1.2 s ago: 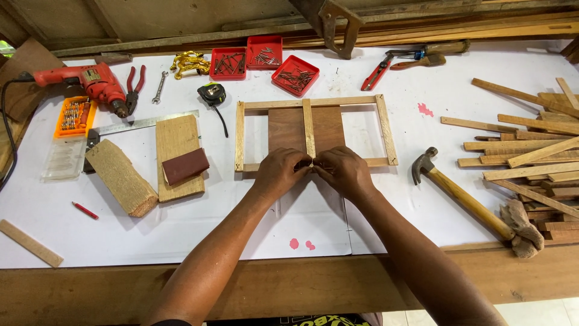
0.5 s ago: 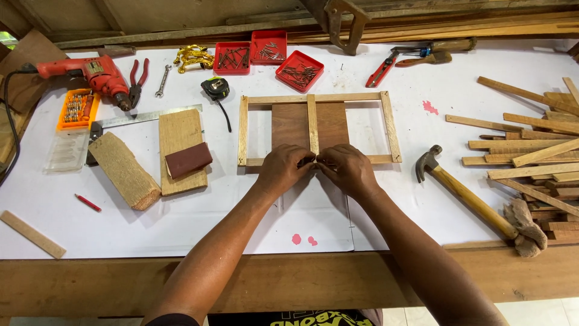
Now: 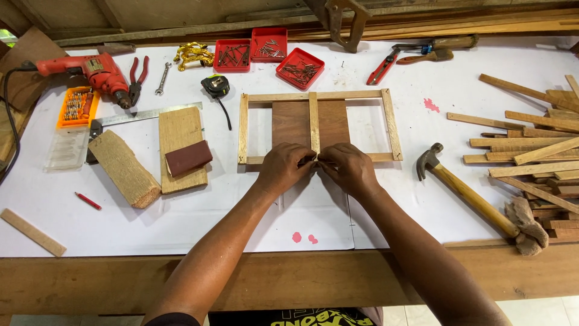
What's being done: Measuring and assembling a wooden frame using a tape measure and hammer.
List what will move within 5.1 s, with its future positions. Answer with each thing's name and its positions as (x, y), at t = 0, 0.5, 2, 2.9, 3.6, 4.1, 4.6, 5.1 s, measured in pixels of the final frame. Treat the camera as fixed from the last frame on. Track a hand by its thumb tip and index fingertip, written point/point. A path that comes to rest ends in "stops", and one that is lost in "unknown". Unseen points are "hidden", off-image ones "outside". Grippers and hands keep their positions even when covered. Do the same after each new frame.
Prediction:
black and yellow-green tape measure: (215, 86) (215, 86) (215, 86) (203, 78) (183, 34) (290, 123) (346, 147) (339, 153)
left hand: (315, 164)/(311, 156) (315, 163)/(310, 157) (264, 176)/(259, 164) (195, 83)/(191, 67) (161, 29)/(167, 20) (272, 127)/(276, 116) (246, 147)/(247, 140) (239, 159)/(238, 152)
right hand: (319, 165)/(323, 156) (320, 165)/(324, 157) (268, 168)/(267, 157) (199, 90)/(201, 61) (184, 64)/(177, 11) (290, 139)/(283, 115) (342, 160)/(341, 143) (339, 166)/(337, 152)

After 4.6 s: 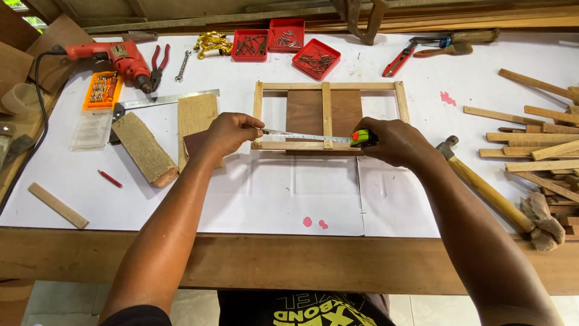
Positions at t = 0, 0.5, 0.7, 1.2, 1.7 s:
black and yellow-green tape measure: (364, 138) (355, 143) (353, 145) (344, 79) (340, 79)
left hand: (263, 135)/(264, 128) (256, 147)/(255, 139) (255, 148)/(254, 141) (263, 85)/(263, 79) (252, 86)/(252, 82)
right hand: (360, 150)/(359, 133) (356, 157)/(354, 142) (355, 157)/(352, 142) (348, 91)/(342, 72) (344, 93)/(339, 76)

